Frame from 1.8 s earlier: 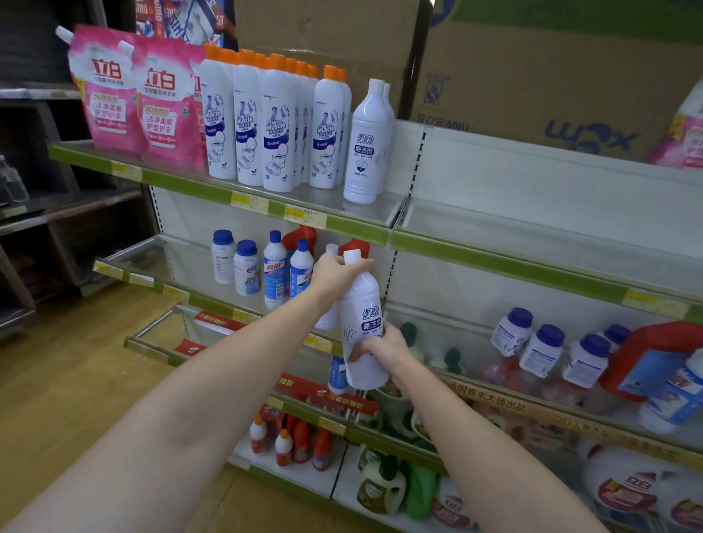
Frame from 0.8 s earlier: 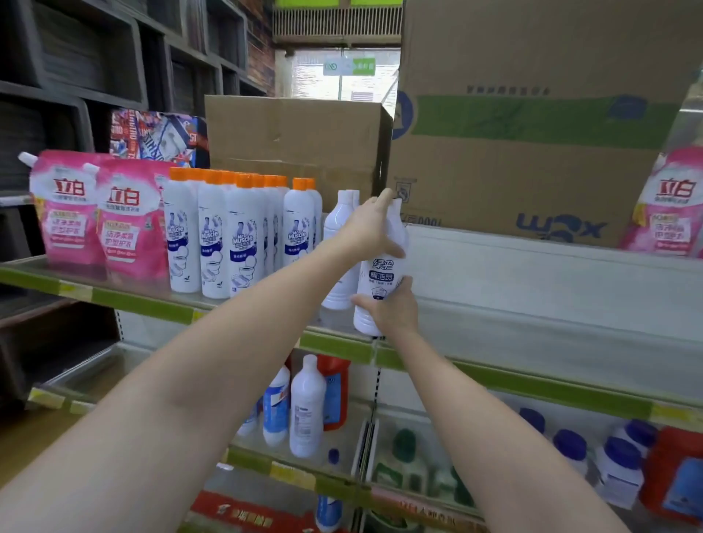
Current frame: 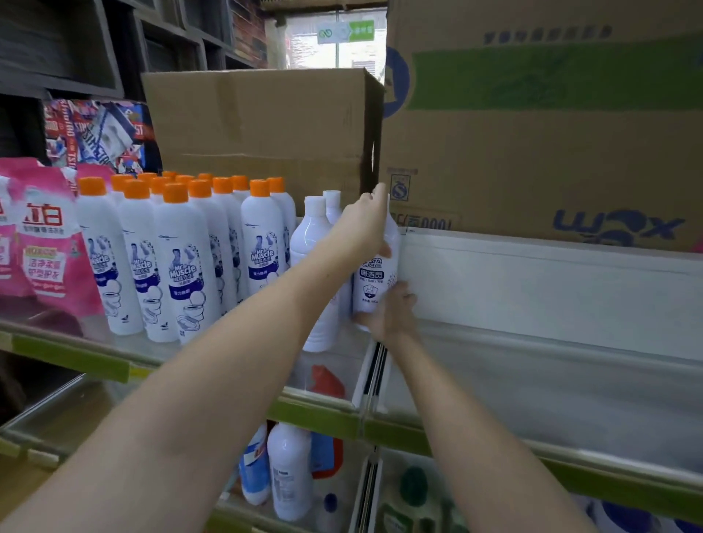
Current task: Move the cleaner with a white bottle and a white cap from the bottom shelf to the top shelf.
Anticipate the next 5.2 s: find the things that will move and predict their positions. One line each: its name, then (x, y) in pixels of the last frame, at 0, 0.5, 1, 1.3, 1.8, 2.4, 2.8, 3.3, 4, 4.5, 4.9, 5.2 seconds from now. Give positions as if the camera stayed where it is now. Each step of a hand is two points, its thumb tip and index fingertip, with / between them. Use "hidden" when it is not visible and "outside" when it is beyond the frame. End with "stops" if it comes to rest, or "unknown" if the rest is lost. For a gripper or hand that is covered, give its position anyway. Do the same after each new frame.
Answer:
white cleaner bottle with white cap: (290, 467) (290, 467) (290, 467) (290, 467) (290, 467) (290, 467) (293, 454) (297, 475) outside outside outside outside
left hand: (388, 256)/(377, 203) (366, 272)/(376, 256) (281, 397)/(248, 409) (189, 497)/(165, 511) outside (256, 500)/(257, 495) (251, 504)/(261, 487) (254, 517)/(263, 467) outside outside outside outside
right hand: (356, 313)/(391, 290) (379, 327)/(395, 316) (312, 422)/(314, 421) (238, 509)/(238, 516) outside (283, 504)/(310, 464) (268, 494)/(312, 454) (268, 515)/(310, 481) outside outside outside outside

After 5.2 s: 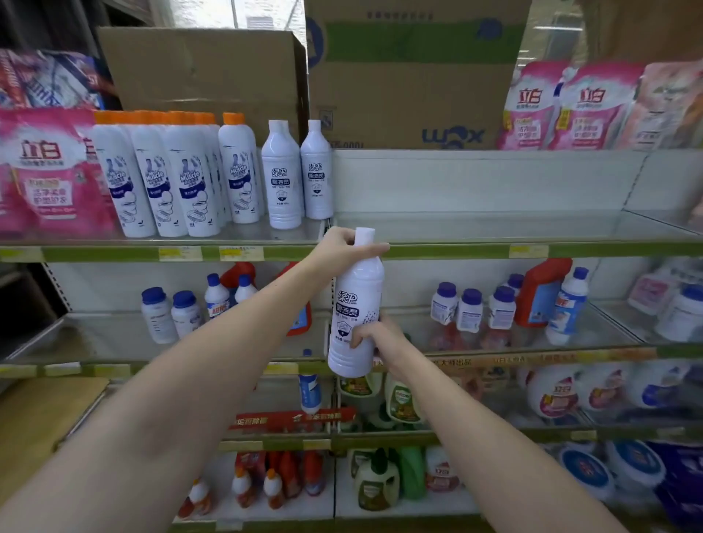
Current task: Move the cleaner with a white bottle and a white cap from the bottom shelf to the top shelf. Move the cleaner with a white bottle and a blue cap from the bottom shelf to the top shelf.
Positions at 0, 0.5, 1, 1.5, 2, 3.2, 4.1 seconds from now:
white cleaner bottle with white cap: (356, 304) (360, 273) (350, 202) (321, 174) (315, 178) stops
left hand: (391, 248)/(365, 263) (380, 201)/(348, 219) (374, 134)/(333, 144) (333, 150)/(328, 108) (319, 165)/(316, 131) (302, 245)/(297, 246) (233, 353)/(231, 359)
right hand: (352, 345)/(346, 323) (338, 319)/(355, 295) (332, 252)/(346, 230) (307, 211)/(323, 197) (296, 210)/(326, 207) (326, 265)/(327, 260) (267, 349)/(267, 347)

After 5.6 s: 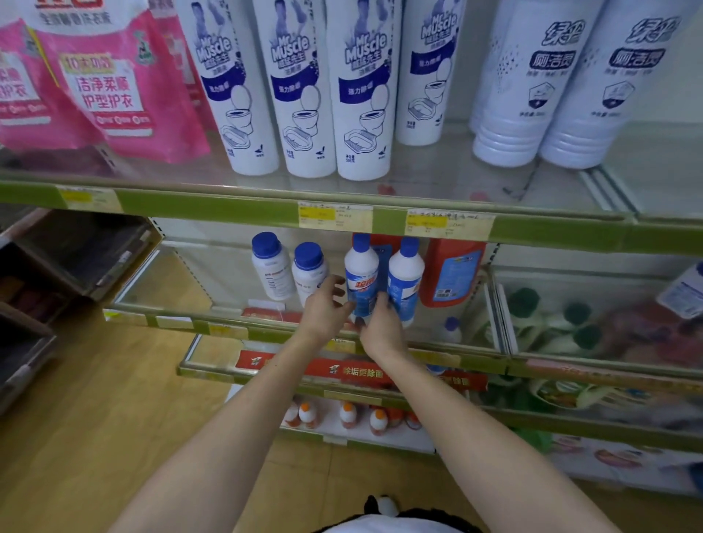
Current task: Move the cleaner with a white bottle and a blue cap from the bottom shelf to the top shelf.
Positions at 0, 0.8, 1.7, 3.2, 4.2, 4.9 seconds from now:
white cleaner bottle with blue cap and blue label: (360, 277) (355, 279) (473, 382) outside outside outside
left hand: (353, 301)/(343, 281) (370, 291)/(351, 266) (477, 400)/(481, 352) outside outside outside
right hand: (359, 318)/(374, 294) (357, 310)/(372, 289) (435, 419)/(463, 397) outside outside outside

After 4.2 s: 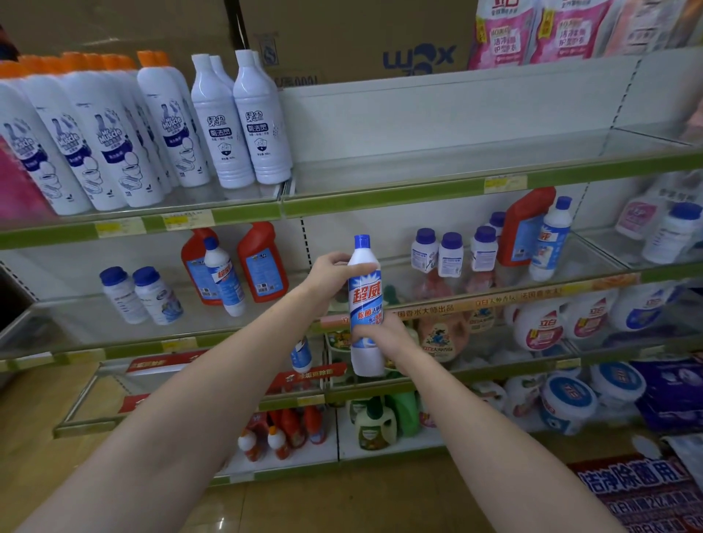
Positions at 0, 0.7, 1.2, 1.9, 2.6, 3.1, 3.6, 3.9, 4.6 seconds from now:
white cleaner bottle with blue cap and blue label: (365, 304) (345, 199) (314, 118) (307, 112) (303, 111) stops
left hand: (375, 269)/(363, 263) (361, 167)/(339, 151) (322, 83)/(301, 42) (309, 90)/(303, 47) (300, 87)/(295, 50) (304, 120)/(301, 116) (274, 197)/(268, 197) (238, 282)/(233, 284) (203, 325)/(200, 329)
right hand: (351, 339)/(353, 325) (326, 237)/(344, 221) (303, 156)/(324, 144) (297, 146)/(320, 135) (301, 154)/(316, 138) (319, 154)/(325, 146) (304, 201)/(305, 196) (285, 286)/(284, 282) (248, 330)/(248, 325)

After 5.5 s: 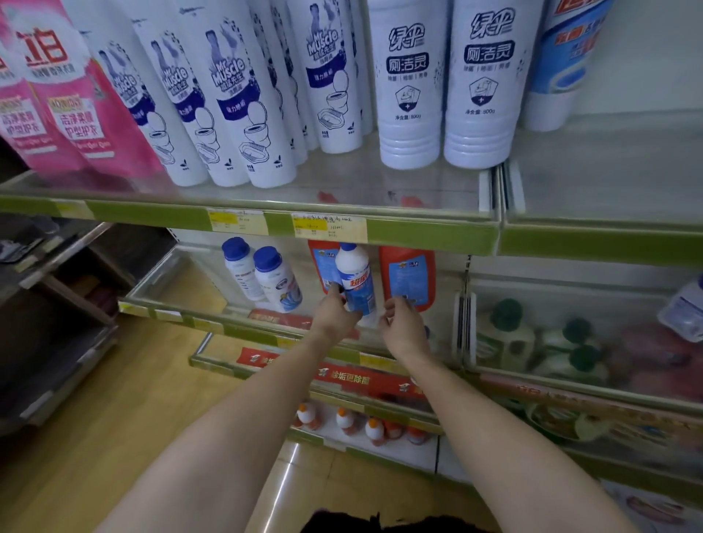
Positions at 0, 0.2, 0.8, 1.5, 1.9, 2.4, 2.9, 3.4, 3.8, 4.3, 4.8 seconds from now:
white cleaner bottle with blue cap and blue label: (356, 282) (356, 284) (338, 307) (403, 433) outside outside outside outside (599, 519) (654, 285) (661, 32)
left hand: (360, 311)/(344, 292) (370, 302)/(350, 286) (364, 329)/(341, 318) (419, 521)/(407, 485) outside outside outside outside outside outside outside
right hand: (381, 317)/(386, 307) (380, 318)/(384, 305) (366, 339)/(375, 325) outside/(407, 524) outside outside outside outside outside (655, 464)/outside (582, 149)/(675, 131)

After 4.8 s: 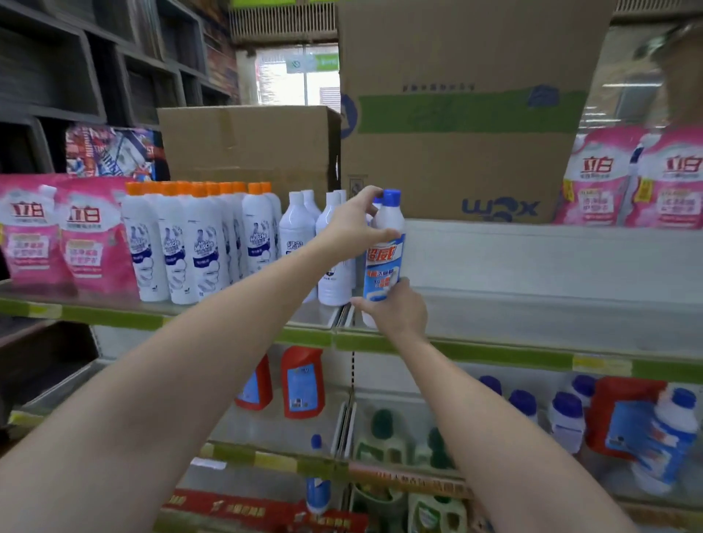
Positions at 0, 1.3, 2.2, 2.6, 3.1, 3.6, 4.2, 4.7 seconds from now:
white cleaner bottle with blue cap and blue label: (666, 442) (666, 442) (666, 442) (666, 442) (666, 442) (666, 442) (662, 427) (679, 441)
left hand: (399, 232)/(388, 193) (380, 227)/(377, 198) (587, 326)/(570, 329) (665, 433)/(652, 430) (676, 449)/(673, 447) (680, 424)/(671, 408) (679, 410)/(660, 398) (702, 436)/(699, 418)
right hand: (352, 297)/(390, 294) (354, 288)/(381, 281) (588, 356)/(595, 366) (694, 447)/(701, 454) outside (690, 466)/outside (646, 441)/(663, 439) (648, 452)/(668, 441)

